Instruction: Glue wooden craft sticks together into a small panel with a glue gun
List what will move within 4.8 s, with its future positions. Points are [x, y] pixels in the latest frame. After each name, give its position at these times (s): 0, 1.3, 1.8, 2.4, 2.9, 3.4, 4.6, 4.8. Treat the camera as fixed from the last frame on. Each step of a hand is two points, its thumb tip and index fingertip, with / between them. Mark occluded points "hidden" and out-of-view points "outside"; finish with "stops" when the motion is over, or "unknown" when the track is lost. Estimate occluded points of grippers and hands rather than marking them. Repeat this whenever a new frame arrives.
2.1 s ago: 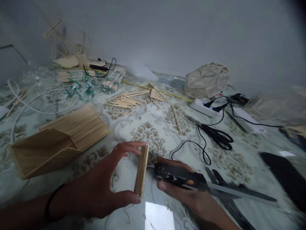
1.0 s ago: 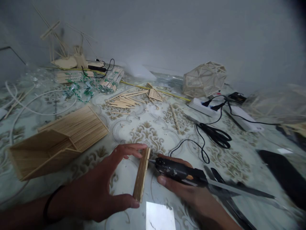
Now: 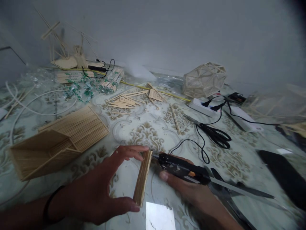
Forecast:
small wooden stick panel: [143, 178] [143, 180] [141, 176] [138, 183] [137, 184] [137, 172] [137, 170] [136, 168]
black hot glue gun: [182, 169] [182, 167] [168, 156] [175, 151] stops
single wooden craft stick: hidden hidden hidden hidden hidden [160, 149] [156, 162] [159, 168]
left hand: [138, 214]/[143, 162] [139, 214]/[143, 163] [136, 207]/[141, 158] outside/[140, 157] outside/[142, 144] [131, 198]/[139, 144] [131, 194]/[139, 152] [132, 191]/[138, 151]
right hand: [156, 171]/[159, 156] [158, 169]/[159, 156] [165, 158]/[163, 155] [150, 123]/[146, 125] [126, 112]/[128, 107] [167, 138]/[163, 147] [147, 182]/[156, 142] [145, 191]/[156, 146]

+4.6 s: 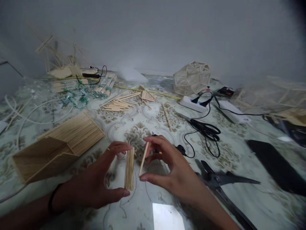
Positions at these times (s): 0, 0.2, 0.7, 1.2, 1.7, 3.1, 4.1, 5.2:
small wooden stick panel: [129, 169] [129, 167] [128, 168] [129, 171] [129, 173] [130, 172] [128, 176] [126, 176]
single wooden craft stick: [143, 159] [146, 164] [138, 170] [136, 172] [135, 173] [134, 172] [133, 174] hidden
left hand: [126, 191]/[129, 151] [126, 188]/[129, 151] [127, 188]/[129, 148] [128, 193]/[131, 151] [129, 192]/[134, 153] [128, 194]/[134, 153] [128, 204]/[130, 153] [126, 200]/[130, 155]
right hand: [137, 178]/[142, 141] [136, 185]/[143, 145] [131, 190]/[133, 148] [129, 194]/[130, 151] [128, 198]/[128, 150] [127, 196]/[131, 146] [127, 204]/[130, 149] [126, 199]/[129, 149]

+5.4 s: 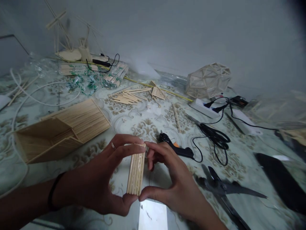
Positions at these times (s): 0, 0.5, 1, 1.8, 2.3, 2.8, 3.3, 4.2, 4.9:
small wooden stick panel: [136, 170] [136, 171] [135, 171] [133, 173] [138, 183] [149, 217] [155, 221] [147, 202] [144, 211]
dark long-handled cutting shears: [220, 188] [220, 188] [220, 188] [220, 188] [224, 189] [228, 209] [190, 202] [182, 198] [177, 195]
left hand: [131, 194]/[148, 149] [130, 193]/[148, 150] [130, 192]/[148, 152] [119, 192]/[140, 153] [126, 207]/[146, 158] outside/[152, 196] outside/[148, 215] [121, 225]/[148, 180] outside/[151, 183]
right hand: [133, 194]/[142, 144] [134, 202]/[142, 144] [131, 198]/[142, 144] [179, 165]/[175, 136] [230, 207]/[229, 179] [214, 200]/[202, 172] [172, 181]/[167, 162] [167, 180]/[164, 163] [165, 178]/[173, 183]

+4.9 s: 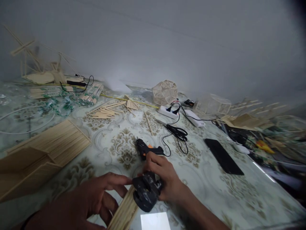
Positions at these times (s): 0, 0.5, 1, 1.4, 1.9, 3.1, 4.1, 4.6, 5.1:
small wooden stick panel: [124, 210] [124, 185] [118, 170] [120, 174] [122, 178] [123, 177] [122, 189] [123, 190] [122, 192]
dark long-handled cutting shears: [148, 187] [186, 153] [188, 165] [185, 164] stops
left hand: outside/[128, 184] [118, 212]/[121, 152] [119, 193]/[120, 149] [119, 200]/[119, 150] [125, 213]/[121, 153] [122, 205]/[123, 154] unknown
right hand: [142, 178]/[147, 180] [176, 154]/[181, 151] [189, 166]/[194, 160] [123, 202]/[127, 148] [121, 211]/[125, 151] [119, 203]/[126, 156] [128, 167]/[135, 176] [128, 168]/[137, 176] [128, 169]/[138, 177]

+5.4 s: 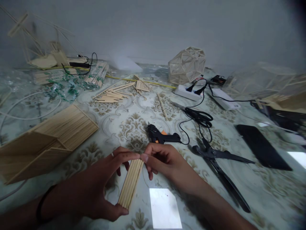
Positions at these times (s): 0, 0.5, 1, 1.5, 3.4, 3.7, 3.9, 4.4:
small wooden stick panel: [131, 184] [131, 185] [132, 188] [131, 198] [132, 201] [131, 200] [129, 188] [127, 169]
left hand: [121, 211]/[140, 158] [120, 210]/[142, 159] [120, 217]/[141, 158] outside/[144, 163] unknown
right hand: [136, 159]/[147, 166] [138, 156]/[142, 162] [136, 159]/[145, 163] [141, 162]/[142, 164] [144, 167]/[143, 170] [142, 161]/[145, 167] [148, 149]/[152, 159] [143, 154]/[149, 168]

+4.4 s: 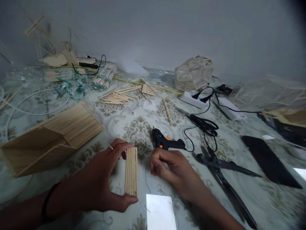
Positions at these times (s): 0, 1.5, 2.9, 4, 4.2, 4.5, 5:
small wooden stick panel: [131, 172] [132, 168] [136, 175] [133, 163] [135, 165] [134, 170] [133, 173]
left hand: [126, 192]/[134, 148] [130, 190]/[133, 141] [135, 214]/[135, 148] [127, 165]/[125, 177] [126, 168]/[125, 179] [126, 171]/[123, 183] [125, 177]/[116, 185]
right hand: [149, 158]/[154, 173] [149, 167]/[159, 179] [138, 206]/[137, 151] [134, 187]/[137, 145] [145, 162]/[141, 155] [143, 156]/[145, 167] [140, 159]/[144, 171]

